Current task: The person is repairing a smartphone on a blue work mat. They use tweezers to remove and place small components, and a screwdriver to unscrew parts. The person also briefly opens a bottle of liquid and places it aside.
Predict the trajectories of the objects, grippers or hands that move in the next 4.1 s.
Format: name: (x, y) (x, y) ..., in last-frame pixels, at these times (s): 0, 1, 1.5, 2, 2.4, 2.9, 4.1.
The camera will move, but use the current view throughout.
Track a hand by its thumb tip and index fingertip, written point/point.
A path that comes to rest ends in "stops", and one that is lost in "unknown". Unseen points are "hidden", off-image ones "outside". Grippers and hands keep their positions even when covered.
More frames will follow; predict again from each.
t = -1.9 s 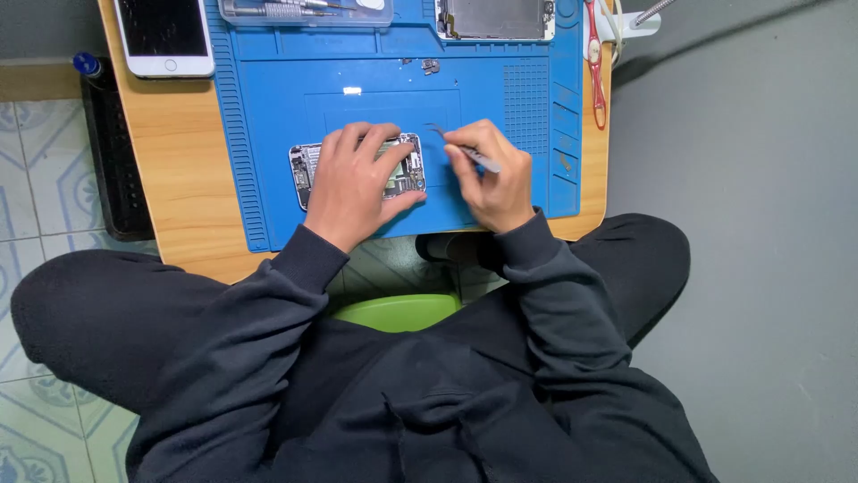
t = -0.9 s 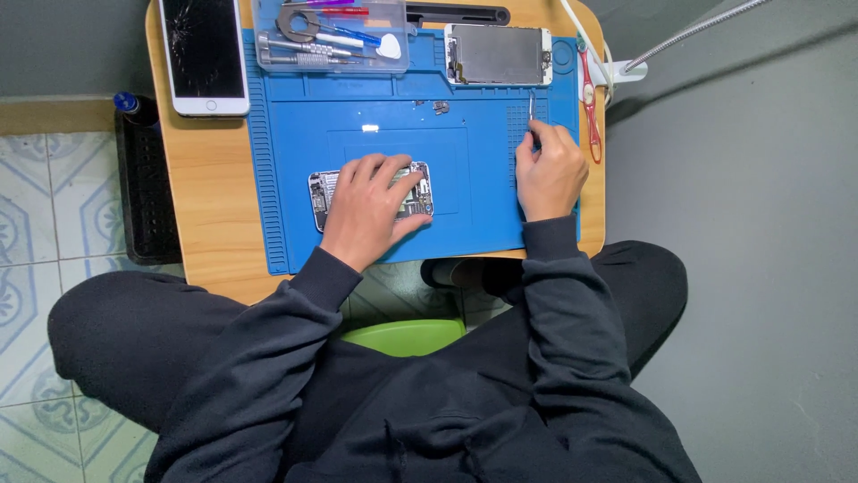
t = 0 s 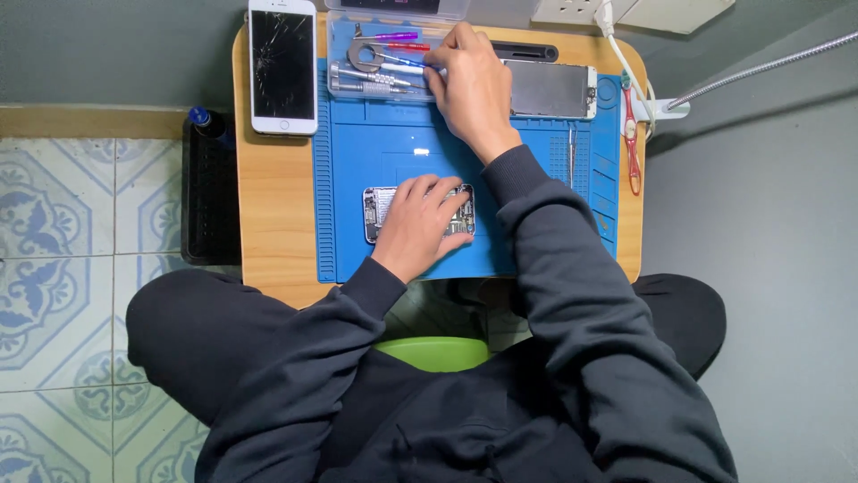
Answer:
blue-handled screwdriver: (406, 62) (527, 189) (517, 183) (510, 172) (501, 173) (498, 174) (494, 177)
right hand: (427, 66)/(430, 60) (525, 190)/(524, 176) (509, 190)/(521, 160) (494, 181)/(523, 146) (488, 181)/(514, 146) (485, 184)/(508, 151) (483, 184)/(498, 154)

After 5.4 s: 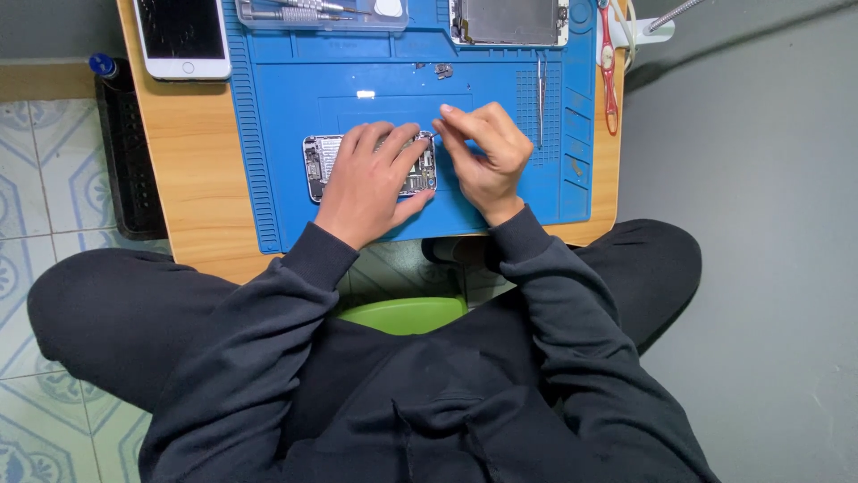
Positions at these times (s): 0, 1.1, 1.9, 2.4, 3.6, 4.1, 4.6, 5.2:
blue-handled screwdriver: (437, 129) (443, 126) (437, 126) (435, 129) (444, 129) (484, 120) (470, 105) outside
right hand: (443, 121)/(442, 108) (433, 125)/(434, 103) (439, 122)/(430, 111) (438, 122)/(430, 116) (439, 124)/(439, 109) (474, 117)/(488, 104) (487, 106)/(486, 103) outside

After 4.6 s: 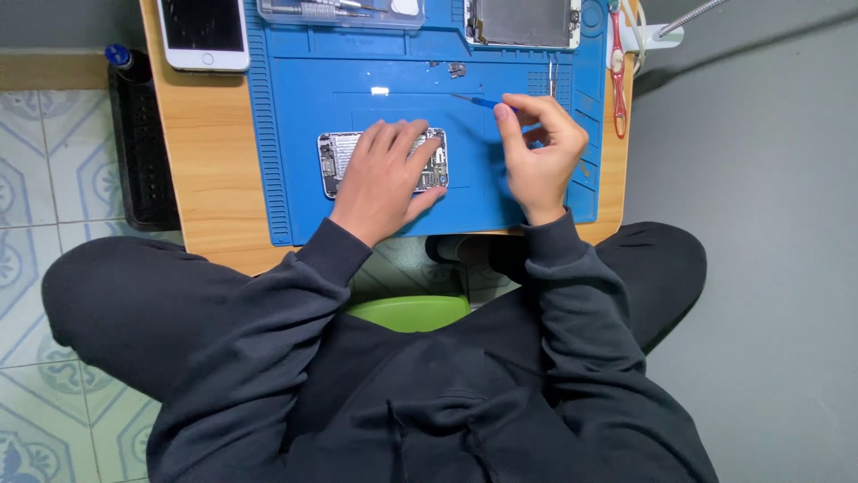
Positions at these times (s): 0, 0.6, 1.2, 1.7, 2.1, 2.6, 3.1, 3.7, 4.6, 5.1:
blue-handled screwdriver: (485, 103) outside outside stops
brown bottle with blue label: (130, 67) (130, 67) (130, 67) (130, 67) (130, 77) (129, 87) (174, 195) (455, 353) (452, 331) (457, 343)
blue bottle cap: (117, 55) (117, 55) (117, 55) (117, 55) (101, 64) (83, 75) (84, 213) (449, 359) stops
left hand: (444, 188)/(435, 139) (444, 188)/(431, 141) (422, 159)/(412, 143) (74, 26)/(55, 10) (151, 56)/(118, 52) (94, 56)/(84, 71) (139, 169)/(106, 176) (484, 385)/(431, 362) (507, 381)/(507, 344) (498, 365)/(471, 355)
right hand: (502, 105)/(501, 102) outside (441, 67)/(437, 54) (510, 174)/(504, 180) (508, 175)/(507, 180) (509, 170)/(508, 177) (462, 242)/(460, 229) (438, 362)/(448, 362) (435, 346)/(451, 341) (442, 356)/(440, 321)

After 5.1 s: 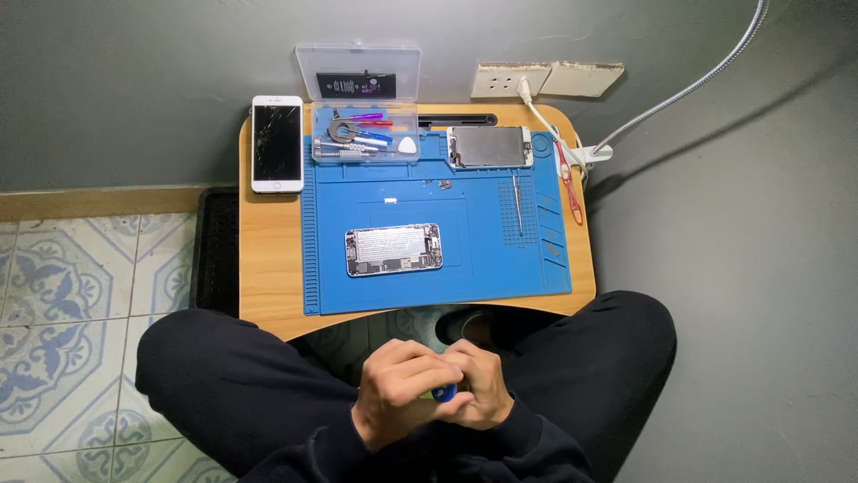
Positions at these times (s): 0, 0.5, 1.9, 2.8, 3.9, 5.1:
brown bottle with blue label: (452, 389) (456, 384) (497, 437) (560, 388) (535, 365) (458, 372)
blue bottle cap: (444, 390) (453, 386) hidden (399, 333) hidden (447, 371)
left hand: (478, 391)/(454, 379) (463, 365)/(438, 384) (396, 322)/(401, 341) (412, 325)/(410, 341) (403, 325)/(410, 344) (453, 378)/(456, 342)
right hand: (437, 393)/(436, 365) (451, 377)/(450, 375) outside/(478, 424) (417, 468)/outside (466, 463)/(521, 466) (426, 381)/(437, 351)

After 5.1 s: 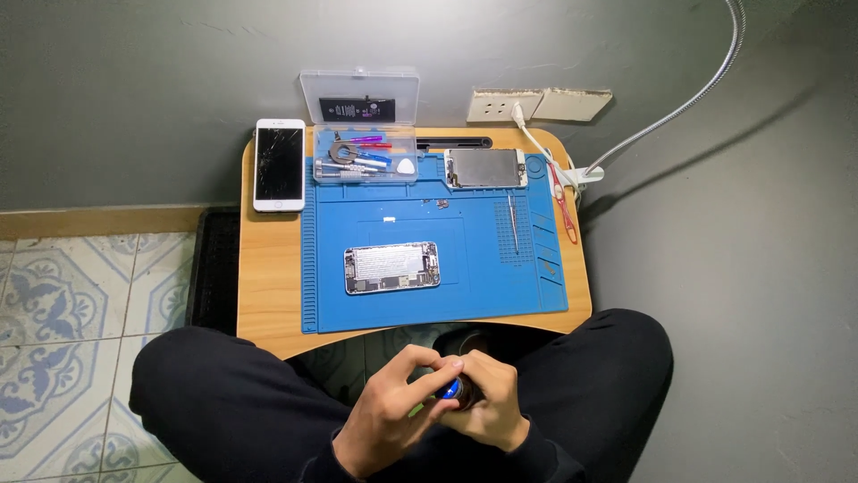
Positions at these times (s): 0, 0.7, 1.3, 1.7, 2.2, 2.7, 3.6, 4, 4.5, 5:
brown bottle with blue label: (460, 390) (465, 393) (462, 407) (467, 422) (460, 422) (460, 426) (118, 373) (221, 241) (234, 223) (233, 221)
blue bottle cap: (449, 389) (457, 391) (453, 405) (462, 423) (453, 422) (455, 426) (29, 427) (214, 232) (231, 216) (234, 214)
left hand: (455, 397)/(458, 360) (450, 404)/(468, 384) (479, 419)/(463, 391) (485, 442)/(470, 402) (478, 439)/(460, 409) (469, 443)/(467, 407) (86, 402)/(59, 384) (231, 232)/(223, 229) (242, 217)/(237, 209) (247, 224)/(240, 206)
right hand: (427, 400)/(438, 370) (431, 396)/(442, 374) (435, 408)/(442, 392) (436, 442)/(450, 417) (430, 443)/(438, 412) (436, 434)/(444, 419) (391, 417)/(391, 398) (387, 420)/(385, 406) (388, 406)/(386, 394) (389, 408)/(386, 393)

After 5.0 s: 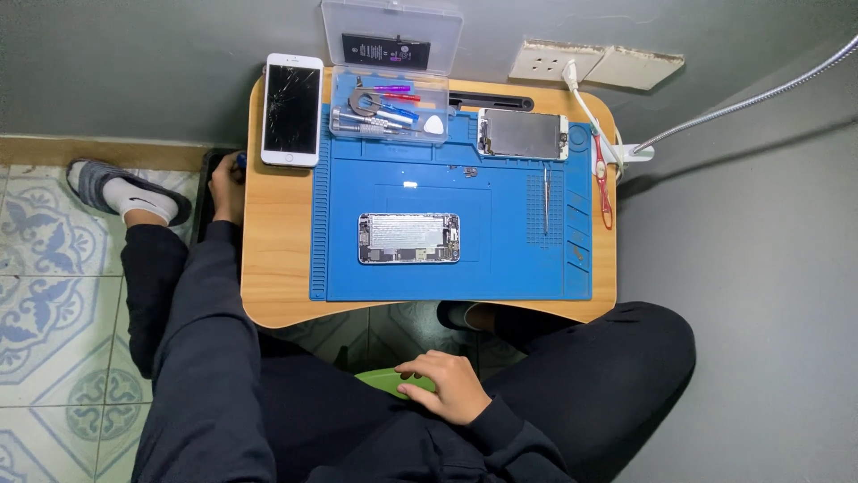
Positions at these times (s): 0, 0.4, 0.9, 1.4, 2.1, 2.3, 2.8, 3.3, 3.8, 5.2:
curved metal tweezers: (546, 201) (546, 201) (546, 201) (546, 201) (564, 198) (557, 201) (544, 218) (533, 225) (474, 185) (483, 223)
opened smartphone body: (409, 239) (409, 239) (409, 239) (420, 241) (426, 249) (429, 252) (440, 263) stops
left hand: (255, 172)/(248, 151) (215, 146)/(226, 150) (322, 227)/(310, 221) (430, 266)/(423, 234) (438, 273)/(422, 231) (442, 275)/(437, 233) (427, 261)/(427, 234) (425, 256)/(418, 235) (419, 231)/(411, 219) (423, 229)/(424, 224)
right hand: (399, 387)/(396, 371) (402, 385)/(399, 370) (547, 243)/(543, 247) (552, 196)/(570, 196) (565, 206)/(573, 196) (554, 211)/(546, 209) (540, 210)/(531, 212) (517, 216)/(518, 221) (450, 177)/(448, 179) (458, 215)/(454, 217)

